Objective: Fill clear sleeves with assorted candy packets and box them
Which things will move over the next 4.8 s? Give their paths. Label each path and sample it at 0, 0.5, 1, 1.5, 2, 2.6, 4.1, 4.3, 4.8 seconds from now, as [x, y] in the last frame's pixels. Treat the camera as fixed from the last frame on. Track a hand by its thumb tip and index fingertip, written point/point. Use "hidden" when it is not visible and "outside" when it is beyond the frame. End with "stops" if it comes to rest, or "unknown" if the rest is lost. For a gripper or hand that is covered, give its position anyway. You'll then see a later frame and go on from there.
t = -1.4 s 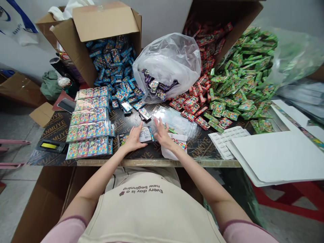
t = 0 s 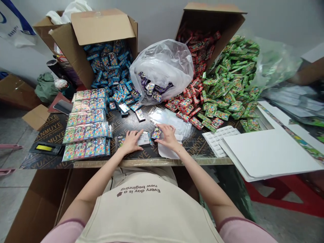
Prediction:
clear sleeve with printed card: [139, 140] [140, 140] [139, 136] [140, 138] [127, 140] [139, 138] [143, 138] [143, 139] [128, 143]
purple candy packet: [156, 133] [155, 139] hidden hidden hidden hidden hidden hidden hidden
red candy packet: hidden hidden hidden [184, 102] [153, 133] [155, 135] hidden hidden hidden
green candy packet: hidden hidden hidden hidden hidden hidden [207, 116] [185, 117] [154, 138]
left hand: [143, 149]/[143, 130] [142, 150]/[144, 128] [143, 145]/[141, 124] [145, 146]/[144, 129] [157, 132]/[155, 130] [140, 147]/[140, 126] [145, 144]/[145, 130] [154, 136]/[151, 127] [152, 133]/[149, 137]
right hand: [155, 138]/[156, 125] [154, 149]/[152, 130] [157, 131]/[157, 119] [178, 106]/[186, 97] [152, 144]/[158, 122] [155, 144]/[156, 129] [205, 117]/[205, 116] [189, 118]/[188, 114] [155, 147]/[155, 128]

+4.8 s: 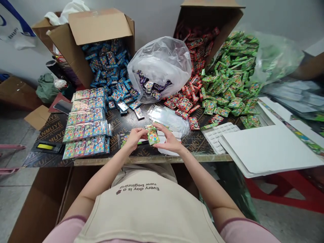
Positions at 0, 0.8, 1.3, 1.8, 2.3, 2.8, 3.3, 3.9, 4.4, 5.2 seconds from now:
clear sleeve with printed card: [127, 140] [141, 139] [143, 136] [147, 137] [144, 133] [146, 138] [147, 140] [150, 141] stops
left hand: [150, 131]/[147, 135] [139, 147]/[142, 127] [139, 146]/[140, 125] [143, 146]/[141, 124] [136, 126]/[139, 125] [141, 125]/[141, 124] [145, 126]/[143, 126] [146, 129]/[152, 129] [147, 128]/[153, 128] [150, 130]/[145, 132]
right hand: [153, 145]/[153, 125] [156, 143]/[156, 123] [156, 142]/[155, 124] [155, 143]/[156, 122] [147, 114]/[148, 119] [150, 121]/[151, 120] [149, 124]/[150, 125] [168, 126]/[168, 126] [170, 131]/[168, 133] [146, 127]/[150, 128]

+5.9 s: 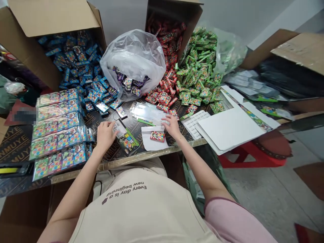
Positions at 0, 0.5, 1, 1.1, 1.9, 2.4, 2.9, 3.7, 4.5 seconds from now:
clear sleeve with printed card: [124, 135] [116, 136] [126, 135] [129, 137] [127, 142] [127, 143] [128, 143] [130, 143] [126, 143]
left hand: [120, 131]/[120, 123] [127, 151]/[134, 138] [125, 125]/[126, 120] [125, 126]/[125, 122] [125, 130]/[124, 131] [124, 133]/[125, 134] [122, 132]/[124, 134] [126, 135]/[130, 134] [126, 134]/[123, 135]
right hand: [161, 122]/[160, 120] [162, 126]/[161, 129] [163, 119]/[164, 119] [154, 118]/[156, 116] [130, 128]/[134, 123] [132, 129]/[135, 127] [134, 131]/[137, 128] [136, 130]/[136, 129] [123, 133]/[127, 130]

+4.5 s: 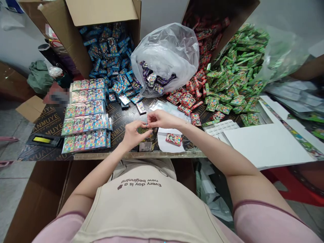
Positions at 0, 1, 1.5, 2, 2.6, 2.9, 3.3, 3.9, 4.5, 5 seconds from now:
clear sleeve with printed card: [147, 138] [79, 147] [86, 142] stops
nearly empty white sticker sheet: [170, 142] [188, 116] [233, 201] hidden hidden hidden hidden hidden hidden hidden
full white sticker sheet: [219, 131] [219, 131] [219, 131] [227, 130] [229, 129] [175, 127] [161, 125] [162, 122] [169, 142] [166, 147]
left hand: [149, 129]/[147, 129] [98, 151]/[100, 141] [109, 150]/[108, 142] [124, 148]/[126, 140] [154, 144]/[153, 138] [169, 134]/[165, 131] [154, 132]/[147, 119] [154, 134]/[150, 131] [152, 130]/[149, 133] [151, 132]/[147, 133]
right hand: [147, 128]/[151, 125] [207, 119]/[205, 116] [258, 218]/[266, 216] [212, 136]/[219, 129] [220, 136]/[215, 135] [173, 148]/[167, 142] [173, 137]/[175, 127] [167, 135]/[166, 131] [175, 133]/[174, 135] [170, 131]/[169, 132]

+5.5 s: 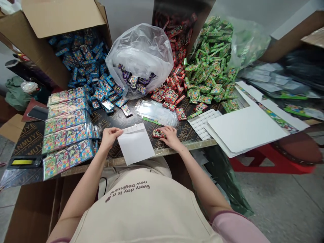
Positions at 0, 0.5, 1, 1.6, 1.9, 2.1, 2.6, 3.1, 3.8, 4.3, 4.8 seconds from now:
red candy packet: [158, 134] [175, 127] [175, 128] stops
full white sticker sheet: [136, 143] [173, 138] stops
clear sleeve with printed card: hidden hidden [151, 112] [119, 114] [121, 139] [122, 129] [128, 128] [127, 144] [120, 144] [122, 155] [126, 143]
left hand: [125, 131]/[123, 133] [164, 125]/[161, 127] [144, 131]/[142, 127] [130, 121]/[120, 109] [125, 128]/[135, 125] [137, 135]/[124, 118] [139, 137]/[129, 120] [136, 148]/[140, 137] [132, 145]/[135, 135] [134, 144]/[136, 141] [129, 129]/[129, 132]
right hand: [160, 137]/[158, 129] [174, 131]/[176, 123] [152, 117]/[154, 108] [135, 119]/[130, 117] [132, 121]/[131, 116] [132, 122]/[137, 110] [134, 124]/[139, 126] [132, 144]/[133, 137] [130, 128]/[133, 120] [131, 139]/[126, 135] [126, 130]/[128, 127]

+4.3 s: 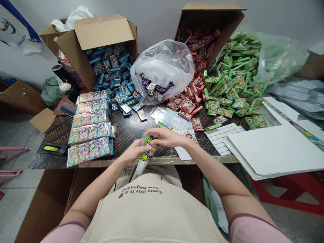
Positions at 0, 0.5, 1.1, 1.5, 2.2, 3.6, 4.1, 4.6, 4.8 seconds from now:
clear sleeve with printed card: [143, 155] [147, 144] [153, 131] [153, 141] [154, 144] [130, 140] [130, 140] [148, 141] [149, 142]
blue candy packet: [126, 108] [126, 108] [126, 108] [126, 108] [126, 108] [124, 112] [150, 137] [162, 142] [162, 143]
left hand: [152, 146]/[153, 144] [147, 131]/[146, 135] [149, 136]/[147, 132] [144, 129]/[149, 132] [150, 133]/[149, 132] [128, 131]/[127, 129] [148, 135]/[150, 135] [150, 150]/[152, 132] [149, 151]/[151, 131]
right hand: [149, 142]/[144, 137] [145, 133]/[146, 130] [154, 133]/[154, 129] [160, 122]/[157, 122] [157, 132]/[156, 130] [126, 119]/[125, 109] [151, 144]/[149, 125] [161, 149]/[161, 133] [160, 150]/[159, 134]

